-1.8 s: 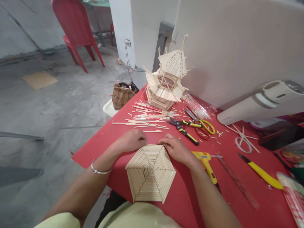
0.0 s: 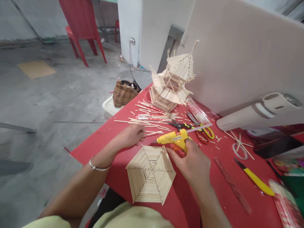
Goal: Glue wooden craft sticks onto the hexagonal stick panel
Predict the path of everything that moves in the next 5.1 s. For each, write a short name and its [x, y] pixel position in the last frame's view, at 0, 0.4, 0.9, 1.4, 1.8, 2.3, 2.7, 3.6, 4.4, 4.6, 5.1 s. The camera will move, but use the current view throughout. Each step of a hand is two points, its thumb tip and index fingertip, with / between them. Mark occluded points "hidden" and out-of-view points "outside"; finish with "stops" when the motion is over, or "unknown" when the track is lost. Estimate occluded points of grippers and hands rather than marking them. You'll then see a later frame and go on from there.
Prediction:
yellow hot glue gun: [177, 139] [184, 141] [181, 140] [181, 140] [181, 140] [178, 140] [172, 139] [159, 139] stops
right hand: [173, 148]/[183, 143] [189, 150]/[192, 145] [190, 148]/[189, 143] [191, 148]/[189, 144] [191, 148]/[190, 144] [187, 147]/[186, 144] [181, 146]/[180, 143] [168, 145]/[167, 142] stops

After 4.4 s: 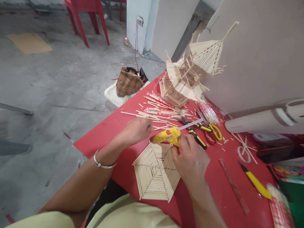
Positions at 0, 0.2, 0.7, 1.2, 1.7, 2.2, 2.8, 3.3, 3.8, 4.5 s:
yellow hot glue gun: [171, 136] [170, 136] [172, 137] [177, 139] [196, 144] [213, 163] stops
thin wooden craft stick: [159, 129] [159, 129] [160, 128] [161, 127] [163, 124] [166, 132] [167, 140] [166, 141] [167, 141] [162, 141]
left hand: [148, 129]/[147, 133] [149, 129]/[148, 133] [149, 129]/[148, 133] [152, 126]/[151, 130] [154, 129]/[154, 132] [156, 135]/[154, 138] [155, 137]/[156, 141] [154, 138]/[156, 143] [155, 137]/[156, 143] [153, 136]/[160, 142]
right hand: [180, 143]/[178, 139] [180, 144]/[178, 140] [180, 145]/[179, 140] [173, 147]/[182, 141] [187, 153]/[194, 153] [216, 168]/[216, 169] [182, 160]/[180, 156] [181, 160]/[178, 157] [180, 160]/[177, 155] [177, 153]/[171, 142]

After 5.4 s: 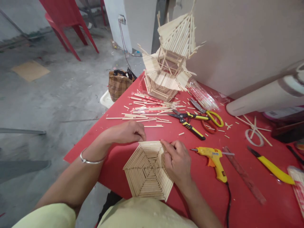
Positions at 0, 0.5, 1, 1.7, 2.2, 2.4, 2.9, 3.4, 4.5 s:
thin wooden craft stick: [153, 126] [153, 126] [153, 126] [153, 126] [153, 126] [153, 126] [153, 125] [154, 139] [157, 142]
left hand: [141, 139]/[145, 145] [141, 139]/[145, 145] [141, 138]/[146, 144] [141, 138]/[146, 144] [138, 127]/[139, 130] [136, 122]/[137, 125] [146, 125]/[146, 127] [144, 137]/[145, 142] [146, 137]/[147, 144]
right hand: [169, 151]/[162, 141] [169, 151]/[162, 141] [169, 151]/[162, 141] [169, 151]/[162, 141] [173, 151]/[168, 140] [182, 165]/[176, 156] [178, 183]/[171, 176] [175, 152]/[170, 144] [168, 147]/[165, 142]

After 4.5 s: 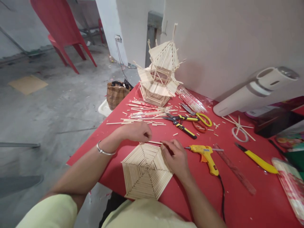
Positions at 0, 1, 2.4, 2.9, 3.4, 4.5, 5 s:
scissors with yellow and red handles: [197, 117] [194, 114] [143, 137] [130, 144] [116, 150] [105, 151] [200, 120]
thin wooden craft stick: [154, 142] [173, 119] hidden hidden hidden hidden [135, 123]
left hand: [144, 138]/[145, 145] [174, 123]/[174, 122] [119, 129]/[118, 133] [105, 141]/[105, 145] [85, 153]/[90, 151] [82, 157]/[85, 159] [132, 127]/[132, 128]
right hand: [164, 146]/[161, 143] [197, 123]/[196, 113] [141, 146]/[152, 143] [131, 154]/[139, 148] [116, 161]/[126, 150] [108, 161]/[119, 148] [196, 129]/[200, 123]

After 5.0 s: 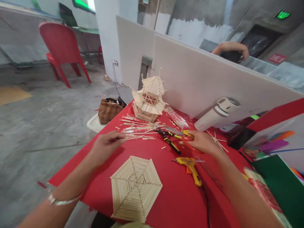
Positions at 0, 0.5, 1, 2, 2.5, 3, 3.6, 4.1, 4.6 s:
scissors with yellow and red handles: [183, 134] [199, 142] stops
thin wooden craft stick: [129, 137] [148, 152] [150, 152] [143, 155] [143, 155] [145, 153] [148, 149] [143, 156] [142, 156]
left hand: [126, 141]/[126, 141] [150, 153]/[147, 154] [148, 153]/[147, 155] [130, 153]/[132, 158] [130, 154]/[132, 157] [137, 149]/[136, 152] [141, 145]/[140, 147] [133, 152]/[134, 157] [132, 153]/[133, 158]
right hand: [180, 142]/[184, 137] [199, 141]/[200, 140] [154, 152]/[152, 155] [155, 157]/[151, 155] [152, 158]/[151, 156] [156, 155]/[154, 158] [158, 154]/[156, 157] [154, 157]/[152, 160] [153, 157]/[151, 160]

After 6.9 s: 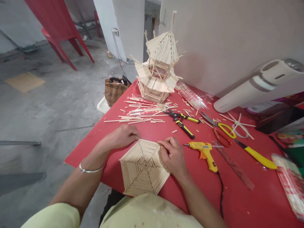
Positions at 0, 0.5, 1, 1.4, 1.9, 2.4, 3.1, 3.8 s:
thin wooden craft stick: [149, 141] [149, 140] [149, 140] [149, 141] [149, 141] [149, 140] [150, 132] [172, 129]
left hand: [137, 137]/[140, 142] [136, 138]/[139, 142] [136, 137]/[139, 142] [136, 138]/[139, 142] [133, 139]/[139, 143] [139, 135]/[138, 139] [138, 127]/[136, 132] [181, 135]/[178, 132]
right hand: [164, 146]/[157, 143] [163, 145]/[157, 142] [164, 146]/[158, 145] [164, 146]/[158, 144] [164, 147]/[157, 144] [164, 147]/[157, 141] [163, 140]/[164, 129] [170, 137]/[165, 141]

